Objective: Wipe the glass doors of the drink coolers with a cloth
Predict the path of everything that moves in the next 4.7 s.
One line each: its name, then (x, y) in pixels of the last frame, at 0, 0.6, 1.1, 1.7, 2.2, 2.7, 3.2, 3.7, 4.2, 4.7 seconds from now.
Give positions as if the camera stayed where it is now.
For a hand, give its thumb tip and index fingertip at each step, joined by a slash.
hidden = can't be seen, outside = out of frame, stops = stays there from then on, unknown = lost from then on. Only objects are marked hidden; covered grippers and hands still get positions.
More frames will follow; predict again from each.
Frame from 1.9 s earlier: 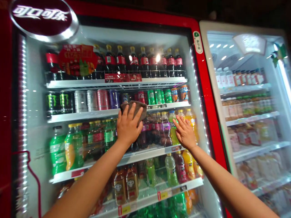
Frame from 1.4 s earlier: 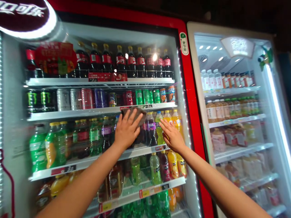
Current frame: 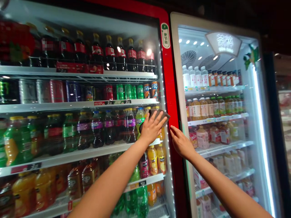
dark gray cleaning cloth: (156, 119) (167, 112) (162, 113) (152, 128) (137, 136) (114, 136) (92, 143) (68, 142) (21, 150) outside
left hand: (161, 131)/(167, 120) (172, 123)/(178, 113) (168, 124)/(173, 112) (156, 137)/(161, 125) (141, 147)/(146, 134) (119, 148)/(123, 134) (96, 156)/(100, 141) (72, 155)/(76, 139) (34, 162)/(34, 144) (3, 159)/outside
right hand: (175, 139)/(168, 129) (185, 130)/(178, 116) (183, 131)/(174, 118) (177, 137)/(167, 125) (159, 143)/(146, 132) (142, 149)/(126, 138) (120, 161)/(101, 153) (106, 170)/(86, 165) (80, 184)/(61, 182) (75, 193)/(56, 186)

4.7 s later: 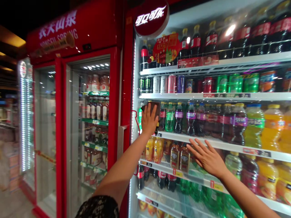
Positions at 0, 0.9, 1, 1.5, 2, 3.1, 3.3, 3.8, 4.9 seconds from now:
dark gray cleaning cloth: (151, 111) (131, 106) (130, 104) (130, 98) (132, 122) (141, 135) (147, 145) (155, 137) (124, 123)
left hand: (156, 118)/(155, 107) (136, 110)/(134, 101) (134, 108)/(130, 99) (137, 100)/(129, 93) (140, 126)/(133, 119) (146, 140)/(139, 132) (152, 148)/(149, 137) (160, 143)/(160, 132) (125, 129)/(126, 119)

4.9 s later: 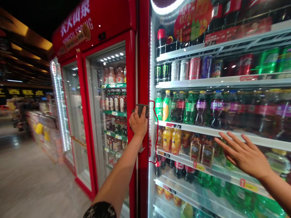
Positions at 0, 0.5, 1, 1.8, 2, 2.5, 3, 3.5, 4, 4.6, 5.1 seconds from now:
dark gray cleaning cloth: (141, 112) (140, 128) (141, 149) (141, 116) (143, 102) (152, 120) (151, 137) (168, 121) (179, 125) (191, 123) (213, 127)
left hand: (143, 119)/(144, 108) (145, 134)/(142, 126) (146, 155)/(144, 147) (144, 121)/(143, 110) (147, 108)/(144, 98) (160, 125)/(155, 115) (158, 140)/(151, 132) (174, 129)/(174, 118) (183, 132)/(189, 121) (196, 133)/(207, 122) (217, 139)/(236, 129)
right hand: (221, 155)/(216, 141) (224, 157)/(217, 141) (223, 156)/(217, 141) (223, 157)/(217, 141) (222, 156)/(217, 142) (223, 155)/(217, 141) (223, 155)/(217, 141) (220, 151)/(215, 139) (219, 149)/(213, 136) (251, 154)/(232, 141) (290, 162)/(269, 145)

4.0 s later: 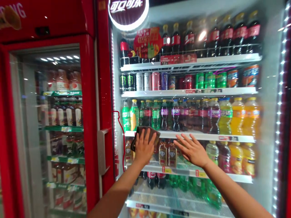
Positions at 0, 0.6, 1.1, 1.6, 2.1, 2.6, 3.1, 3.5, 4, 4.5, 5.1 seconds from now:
dark gray cleaning cloth: (147, 136) (157, 133) (173, 134) (186, 137) (200, 136) (217, 139) (223, 130) (237, 141) (251, 141) (273, 136) (284, 131)
left hand: (151, 142)/(155, 131) (162, 141)/(169, 130) (178, 144)/(188, 134) (189, 148)/(201, 140) (204, 148)/(218, 140) (219, 151)/(236, 143) (229, 143)/(251, 136) (240, 151)/(265, 150) (257, 153)/(280, 155) (277, 149)/outside outside
right hand: (181, 153)/(174, 142) (199, 152)/(187, 144) (219, 152)/(207, 142) (230, 154)/(215, 144) (241, 156)/(225, 147) (261, 159)/(251, 142) (270, 162)/(255, 145) (289, 167)/(268, 150) outside/(289, 155) outside outside

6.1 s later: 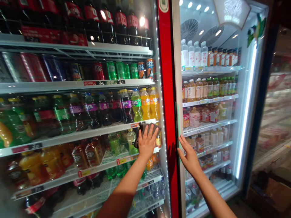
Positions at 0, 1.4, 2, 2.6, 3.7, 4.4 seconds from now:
dark gray cleaning cloth: (148, 133) (108, 147) (101, 161) (95, 160) (52, 162) (13, 187)
left hand: (154, 139)/(159, 129) (120, 152)/(116, 140) (111, 165)/(113, 153) (103, 169)/(109, 158) (67, 167)/(61, 153) (36, 185)/(26, 171)
right hand: (179, 148)/(177, 136) (150, 154)/(146, 141) (137, 159)/(134, 145) (125, 164)/(113, 152) (119, 166)/(112, 155) (76, 175)/(57, 171)

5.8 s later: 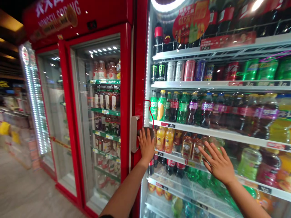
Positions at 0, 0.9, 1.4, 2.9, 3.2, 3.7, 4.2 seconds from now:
dark gray cleaning cloth: (147, 136) (136, 124) (135, 137) (159, 146) (179, 153) (279, 167) outside
left hand: (152, 137)/(148, 128) (140, 131)/(142, 121) (138, 143)/(140, 132) (165, 151)/(162, 139) (183, 158)/(184, 146) (290, 179)/outside outside
right hand: (201, 160)/(199, 148) (202, 162)/(200, 150) (202, 161)/(201, 149) (206, 165)/(203, 152) (252, 209)/(232, 197) unknown

